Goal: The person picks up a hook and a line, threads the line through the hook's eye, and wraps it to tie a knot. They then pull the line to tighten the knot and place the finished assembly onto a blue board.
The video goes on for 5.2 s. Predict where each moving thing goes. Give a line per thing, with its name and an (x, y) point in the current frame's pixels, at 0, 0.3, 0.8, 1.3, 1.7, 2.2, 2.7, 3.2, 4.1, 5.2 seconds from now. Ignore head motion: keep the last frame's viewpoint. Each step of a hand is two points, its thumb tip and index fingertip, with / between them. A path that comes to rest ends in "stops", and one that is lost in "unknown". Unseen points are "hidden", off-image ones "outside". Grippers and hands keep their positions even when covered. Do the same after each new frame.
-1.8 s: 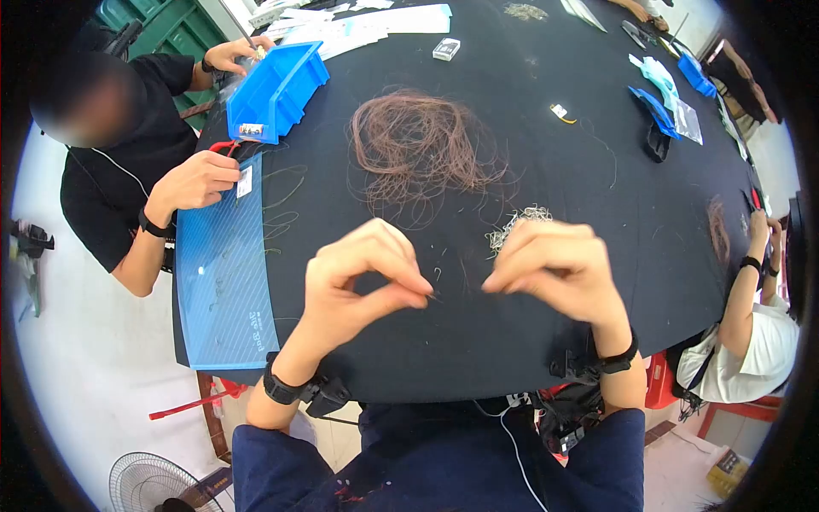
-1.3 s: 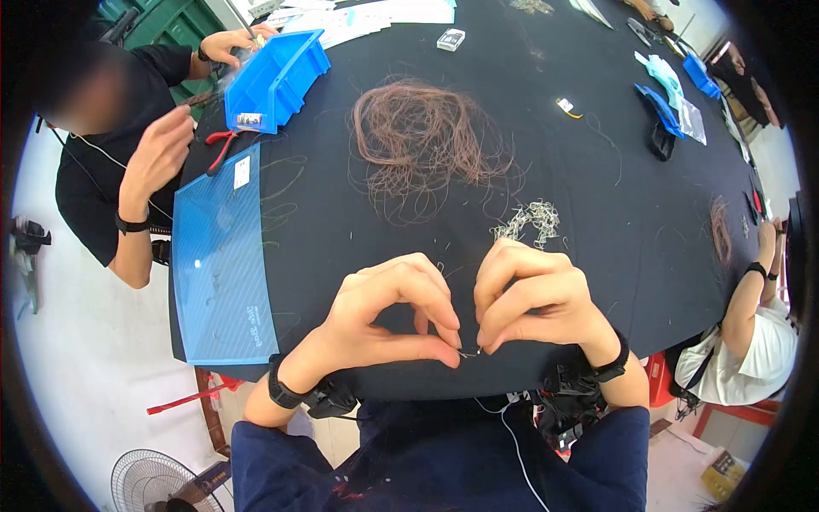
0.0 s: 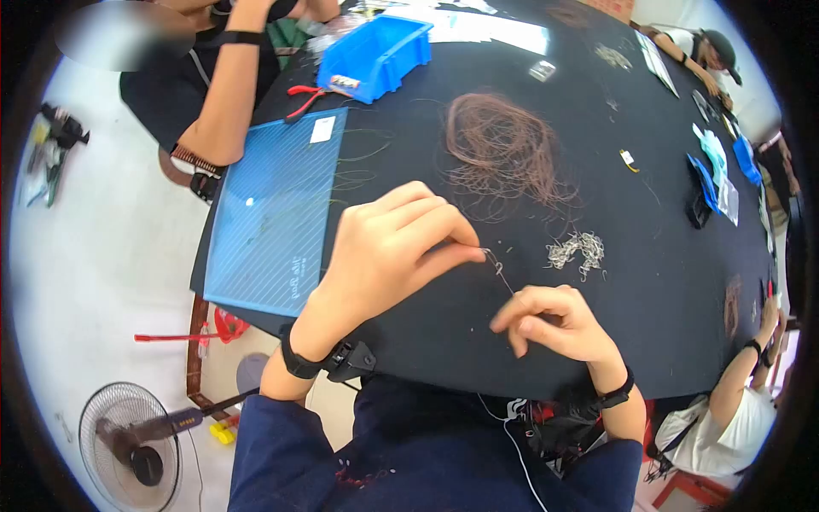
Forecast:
thin fishing line with tied hooks: (503, 279) (421, 310) (335, 373) (279, 271) (290, 228) (320, 176) stops
thin fishing line: hidden hidden hidden hidden hidden hidden hidden hidden (639, 125) (546, 247)
left hand: (471, 251)/(458, 241) (345, 315)/(332, 314) (240, 433)/(232, 428) (212, 279)/(204, 275) (225, 239)/(222, 233) (315, 223)/(327, 220) (581, 125)/(599, 117) (618, 121)/(619, 120) (636, 123)/(633, 119) (534, 268)/(538, 242)
right hand: (520, 325)/(497, 305) (496, 315)/(477, 316) (472, 342)/(457, 342) (477, 331)/(463, 331) (482, 324)/(466, 325) (488, 331)/(471, 328) (591, 331)/(575, 323) (621, 334)/(610, 326) (637, 284)/(625, 276) (554, 251)/(555, 244)

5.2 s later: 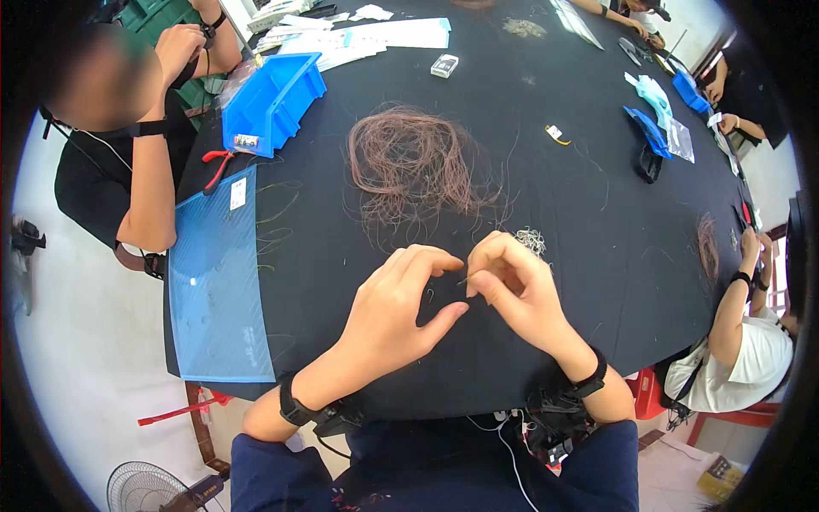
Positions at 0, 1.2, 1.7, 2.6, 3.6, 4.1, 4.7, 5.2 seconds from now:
thin fishing line: (462, 276) (464, 304) (415, 323) (408, 371) (418, 354) (400, 261) (466, 282) (465, 287)
small silver fishing hook: (430, 294) (430, 294) (430, 294) (432, 295) (453, 335) (469, 287) (472, 281) (468, 286)
left hand: (457, 300)/(451, 274) (431, 294)/(432, 269) (215, 287)/(230, 285) (413, 301)/(430, 292) (454, 344)/(442, 328) (457, 296)/(470, 268) (455, 291)/(452, 274) (453, 290)/(452, 279)
right hand: (471, 281)/(471, 272) (476, 309)/(487, 294) (472, 331)/(480, 320) (476, 401)/(476, 396) (467, 331)/(464, 322) (482, 287)/(484, 280) (474, 279)/(476, 278) (475, 285)/(470, 281)

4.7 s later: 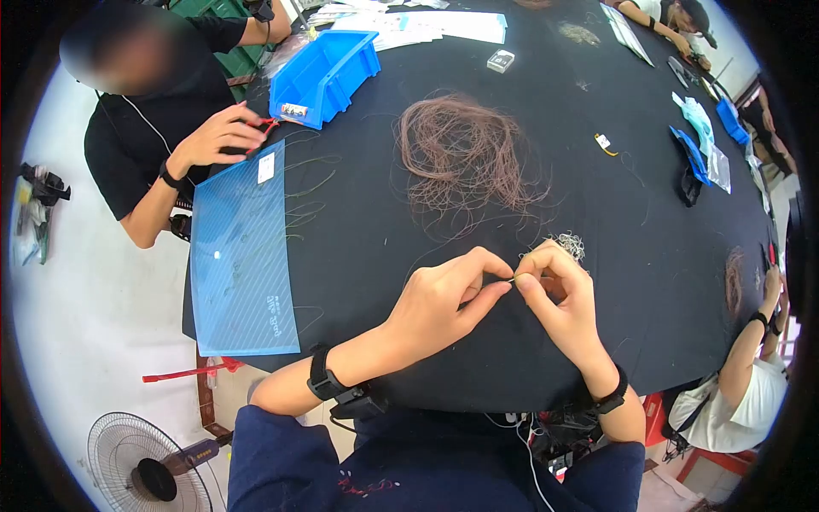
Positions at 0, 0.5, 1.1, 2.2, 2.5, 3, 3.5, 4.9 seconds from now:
thin fishing line: (509, 279) (509, 284) (508, 285) (499, 300) (499, 301) (489, 308) (502, 299) (504, 303)
small silver fishing hook: (513, 279) (513, 283) (514, 286) (505, 301) (504, 302) (502, 303) (507, 300) (509, 302)
left hand: (498, 287)/(498, 269) (495, 286)/(498, 274) (494, 286)/(494, 277) (487, 302)/(486, 291) (490, 303)/(487, 291) (496, 308)/(500, 287) (490, 300)/(494, 290) (491, 303)/(497, 288)
right hand: (517, 278)/(520, 276) (519, 284)/(514, 278) (524, 285)/(520, 283) (513, 304)/(508, 301) (502, 308)/(501, 303) (511, 304)/(511, 302) stops

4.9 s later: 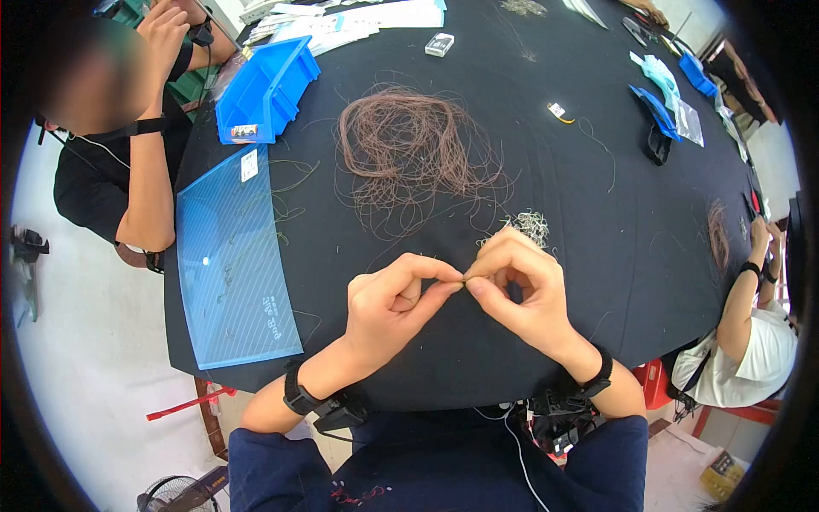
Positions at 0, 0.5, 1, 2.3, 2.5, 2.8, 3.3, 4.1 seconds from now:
thin fishing line: (461, 282) (445, 293) (459, 283) (450, 314) (441, 292) (470, 264) (508, 248) (511, 285)
small silver fishing hook: (463, 280) (465, 285) (461, 281) (466, 305) (435, 273) (440, 280) (451, 280) hidden
left hand: (449, 284)/(450, 268) (454, 291)/(453, 275) (447, 285)/(448, 271) (444, 305)/(447, 291) (421, 277)/(419, 264) (428, 284)/(424, 269) (438, 285)/(438, 272) (440, 346)/(443, 339)
right hand: (471, 285)/(471, 279) (471, 286)/(473, 281) (468, 285)/(468, 277) (418, 365)/(413, 371) (472, 294)/(457, 316) (584, 235)/(545, 254) (638, 192)/(620, 184) (584, 193)/(571, 164)

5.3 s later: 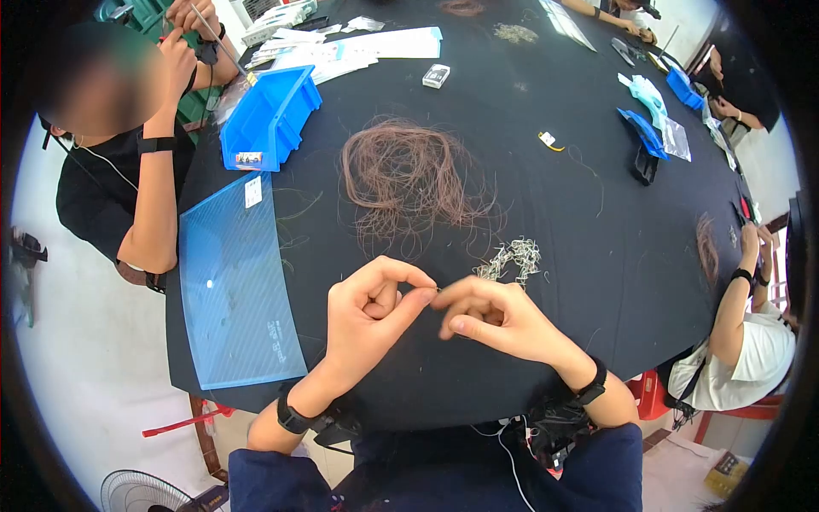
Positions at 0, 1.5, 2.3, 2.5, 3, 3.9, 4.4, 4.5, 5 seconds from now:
thin fishing line: (435, 296) (479, 305) (474, 322) (472, 323) (470, 329) (447, 322) (463, 303) (469, 310) (446, 325)
small silver fishing hook: (438, 289) (464, 324) (465, 330) (463, 329) (464, 327) (441, 304) (459, 324) (464, 332) (446, 308)
left hand: (427, 291)/(424, 280) (448, 325)/(453, 316) (449, 331)/(451, 327) (446, 332)/(454, 325) (446, 333)/(450, 330) (428, 312)/(427, 312) (443, 330)/(448, 326) (447, 336)/(452, 333) (432, 313)/(433, 307)
right hand: (453, 323)/(443, 307) (503, 304)/(499, 249) (496, 326)/(486, 222) (496, 331)/(478, 231) (485, 331)/(456, 259) (454, 352)/(456, 344) (483, 302)/(484, 295) (483, 295)/(483, 290) (450, 354)/(452, 346)

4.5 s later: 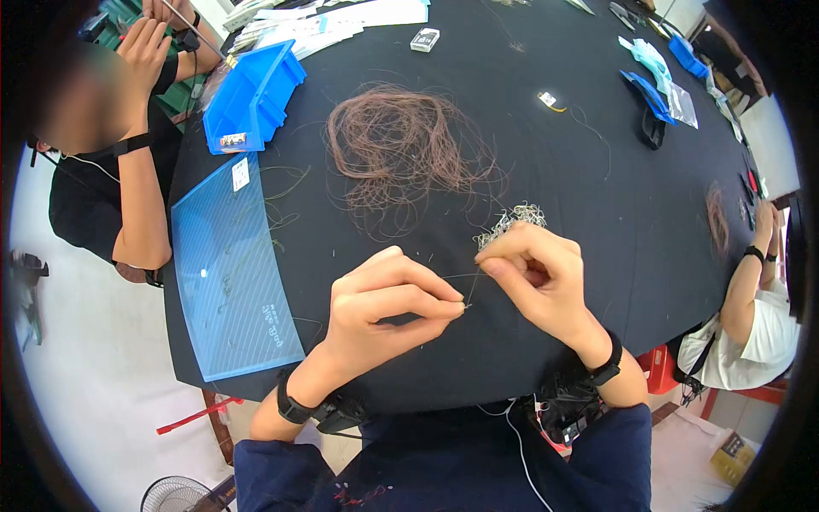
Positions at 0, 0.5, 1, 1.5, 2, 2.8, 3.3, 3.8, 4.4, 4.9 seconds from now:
thin fishing line: (470, 282) (446, 298) (460, 287) (446, 304) (447, 304) (449, 319) (473, 303) (444, 313) (476, 313) (445, 307)
small silver fishing hook: (466, 306) (444, 280) (470, 316) (445, 298) (445, 299) (447, 291) (476, 340) (445, 300) (476, 331) (444, 305)
left hand: (447, 311)/(452, 308) (430, 285)/(429, 280) (454, 318)/(450, 315) (430, 302)/(430, 298) (431, 302)/(424, 303) (430, 293)/(429, 291) (456, 338)/(457, 340) (428, 299)/(430, 298) (458, 331)/(458, 332) (430, 303)/(431, 309)
right hand: (485, 264)/(485, 258) (452, 330)/(453, 321) (477, 296)/(476, 291) (454, 324)/(452, 319) (453, 319)/(451, 315) (454, 357)/(455, 355) (478, 281)/(476, 278) (447, 343)/(448, 339) (482, 297)/(478, 296) (448, 323)/(447, 316)

